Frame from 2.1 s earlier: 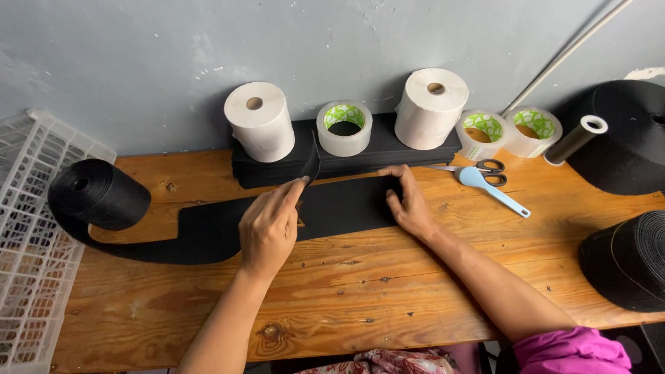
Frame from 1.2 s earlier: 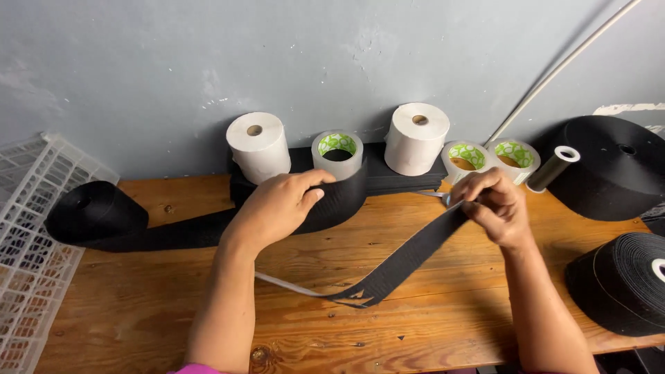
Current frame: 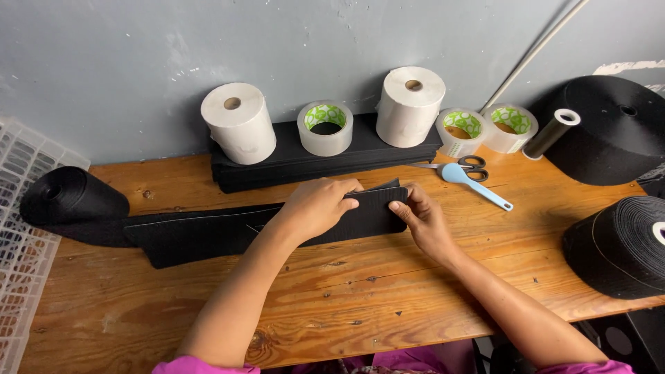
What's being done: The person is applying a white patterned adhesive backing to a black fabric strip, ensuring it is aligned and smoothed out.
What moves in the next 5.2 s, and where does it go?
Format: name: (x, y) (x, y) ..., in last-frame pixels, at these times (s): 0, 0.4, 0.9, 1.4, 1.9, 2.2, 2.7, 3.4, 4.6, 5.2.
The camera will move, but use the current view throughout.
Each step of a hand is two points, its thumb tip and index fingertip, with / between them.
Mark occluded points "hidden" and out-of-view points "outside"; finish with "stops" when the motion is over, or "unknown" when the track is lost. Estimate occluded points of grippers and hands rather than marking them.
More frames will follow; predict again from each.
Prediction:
small black fabric roll with loose tail: (75, 201) (74, 200) (79, 200) (81, 201) (82, 201) (84, 201) (86, 201) (88, 201) (90, 196) (82, 198)
left hand: (356, 202)/(361, 190) (343, 207)/(355, 192) (346, 207)/(350, 195) (345, 206)/(353, 193) (343, 207)/(353, 194) (344, 207)/(356, 192) (343, 207)/(358, 190) (340, 205)/(357, 189) (344, 211)/(360, 202) (360, 208)/(368, 195)
right hand: (392, 202)/(394, 204) (391, 207)/(390, 201) (393, 207)/(393, 204) (392, 206)/(394, 209) (391, 207)/(394, 212) (390, 222)/(392, 219) (391, 223)/(396, 223) (389, 228)/(395, 223) (388, 232)/(393, 240) (396, 212)/(407, 226)

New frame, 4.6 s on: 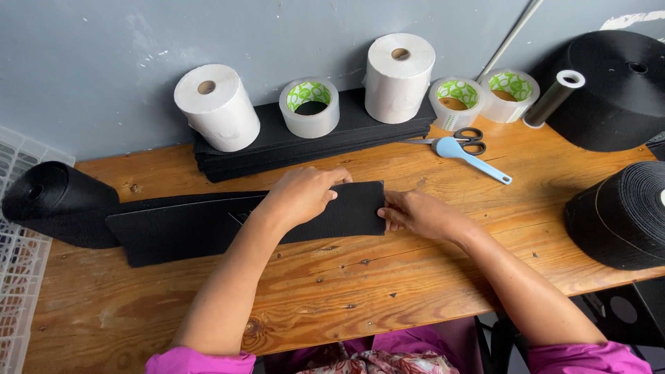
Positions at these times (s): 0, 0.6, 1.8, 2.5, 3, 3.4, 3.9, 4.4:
black strip with logo cutout and white backing: (235, 221) (249, 220) (337, 194) (345, 185) (363, 183) (363, 183) (363, 182) (354, 183)
small black fabric roll with loose tail: (59, 196) (53, 198) (53, 211) (52, 209) (53, 217) stops
light blue brush: (470, 159) (470, 159) (470, 159) (470, 159) (470, 159) (470, 159) (470, 159) (465, 177)
left hand: (332, 196)/(348, 185) (348, 192)/(357, 178) (215, 208)/(211, 201) (218, 194)/(211, 188) (219, 200)/(218, 190) (218, 199)/(219, 189) (224, 202)/(220, 193) (209, 199)/(201, 197)
right hand: (380, 214)/(385, 223) (387, 193)/(401, 207) (455, 156)/(462, 169) (467, 160)/(459, 153) (483, 152)/(480, 149) (483, 153)/(481, 150) (482, 152)/(479, 150) (477, 159)/(481, 160)

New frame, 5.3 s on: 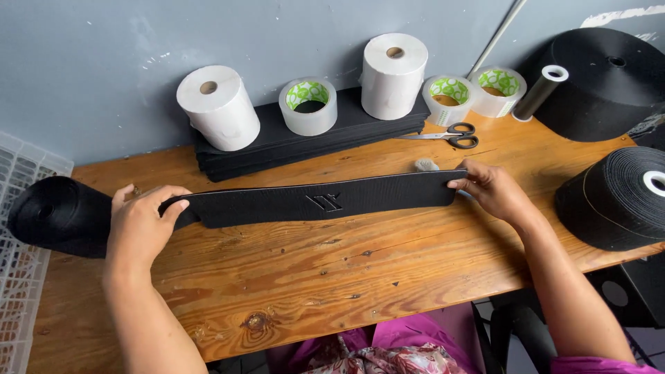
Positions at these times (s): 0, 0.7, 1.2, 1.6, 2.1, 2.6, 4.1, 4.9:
black strip with logo cutout and white backing: (327, 201) (342, 200) (290, 212) (287, 212) (284, 212) (284, 214) (328, 209) (329, 199)
small black fabric roll with loose tail: (60, 215) (67, 214) (78, 213) (74, 215) (75, 215) (72, 216) (63, 216) (51, 220)
left hand: (184, 202)/(186, 196) (333, 203)/(336, 184) (367, 199)/(369, 194) (363, 198)/(365, 191) (359, 195)/(358, 190) (358, 196)/(358, 193) (328, 198)/(331, 185) (295, 198)/(303, 187)
right hand: (452, 184)/(468, 186) (444, 190)/(445, 187) (435, 206)/(438, 202) (436, 199)/(441, 203) (433, 200)/(439, 203) (432, 200)/(437, 200) (450, 178)/(449, 177) (466, 177)/(471, 172)

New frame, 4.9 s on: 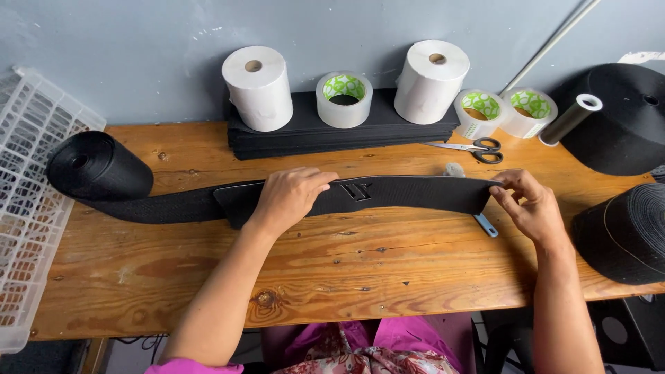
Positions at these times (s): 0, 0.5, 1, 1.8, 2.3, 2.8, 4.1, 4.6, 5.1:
black strip with logo cutout and white backing: (357, 192) (359, 193) (364, 189) (433, 190) (436, 191) (435, 187) (436, 253) (424, 240) (410, 204)
small black fabric roll with loose tail: (99, 168) (98, 166) (99, 169) (101, 179) (100, 181) (100, 182) stops
light blue brush: (481, 219) (453, 188) (438, 180) hidden hidden hidden (467, 173) stops
left hand: (326, 185)/(336, 176) (329, 184)/(339, 176) (335, 189)/(339, 176) (311, 187)/(308, 173) (314, 186)/(314, 176) (315, 186)/(315, 178) (342, 267)/(340, 207) (327, 268)/(336, 206) (292, 204)/(295, 185)
right hand: (495, 190)/(500, 186) (460, 213)/(463, 203) (448, 196)/(446, 184) (517, 187)/(516, 180) (517, 189)/(519, 183) (497, 197)/(496, 181) (505, 243)/(476, 219) (488, 230)/(461, 210) (477, 208)/(484, 204)

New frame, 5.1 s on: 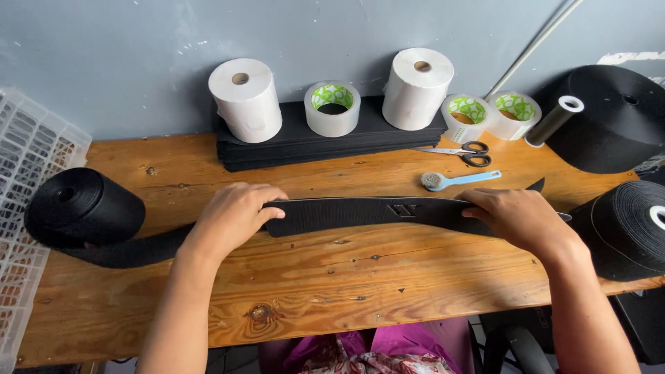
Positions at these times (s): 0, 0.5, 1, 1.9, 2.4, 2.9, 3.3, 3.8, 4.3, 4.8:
black strip with logo cutout and white backing: (401, 211) (394, 208) (387, 208) (372, 209) (358, 200) (338, 201) (337, 200) (337, 198) (340, 205) (335, 208)
small black fabric roll with loose tail: (84, 208) (79, 199) (78, 198) (93, 192) (103, 193) (106, 197) (109, 196) (112, 190) (123, 191) (118, 192)
left hand: (283, 216)/(285, 197) (268, 205)/(265, 193) (262, 200)/(254, 191) (368, 201)/(365, 190) (361, 190)/(363, 183) (352, 184)/(350, 177) (351, 184)/(348, 175) (350, 184)/(347, 177) (355, 185)/(355, 176) (351, 184)/(356, 178)
right hand: (467, 213)/(474, 208) (459, 209)/(464, 201) (450, 209)/(456, 200) (412, 202)/(415, 202) (468, 192)/(469, 179) (453, 185)/(453, 180) (454, 188)/(456, 183) (452, 190)/(449, 178) (452, 190)/(457, 190) (451, 195)/(453, 189)

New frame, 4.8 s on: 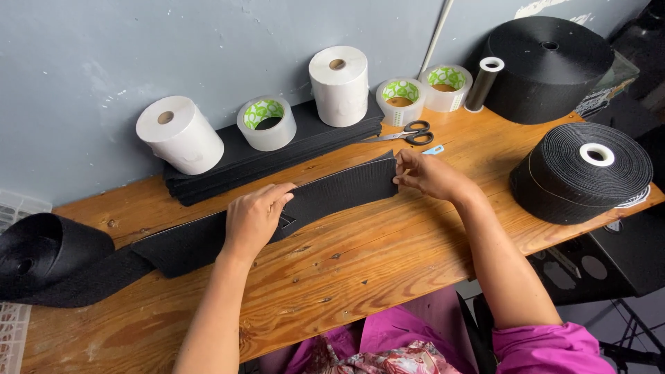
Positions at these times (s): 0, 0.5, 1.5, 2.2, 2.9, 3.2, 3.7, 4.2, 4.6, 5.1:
black strip with logo cutout and white backing: (285, 218) (284, 217) (261, 226) (268, 214) (268, 205) (268, 203) (268, 203) (269, 203) (270, 203) (271, 197)
small black fabric roll with loose tail: (51, 256) (53, 256) (56, 254) (57, 255) (62, 250) (62, 249) (67, 247) (69, 248) stops
left hand: (290, 193)/(294, 186) (288, 197)/(288, 189) (342, 191)/(342, 176) (356, 171)/(369, 165) (372, 160)/(386, 154) (372, 159)/(384, 152) (374, 158)/(382, 151) (377, 161)/(382, 153) (377, 160)/(385, 155) (381, 161)/(388, 156)
right hand: (398, 179)/(399, 173) (399, 179)/(397, 177) (396, 178)/(397, 176) (393, 185)/(395, 184) (393, 186)/(395, 184) (391, 185)/(395, 184) (395, 193)/(396, 190) (396, 193)/(396, 193) (388, 192)/(391, 186) (393, 190)/(398, 189)

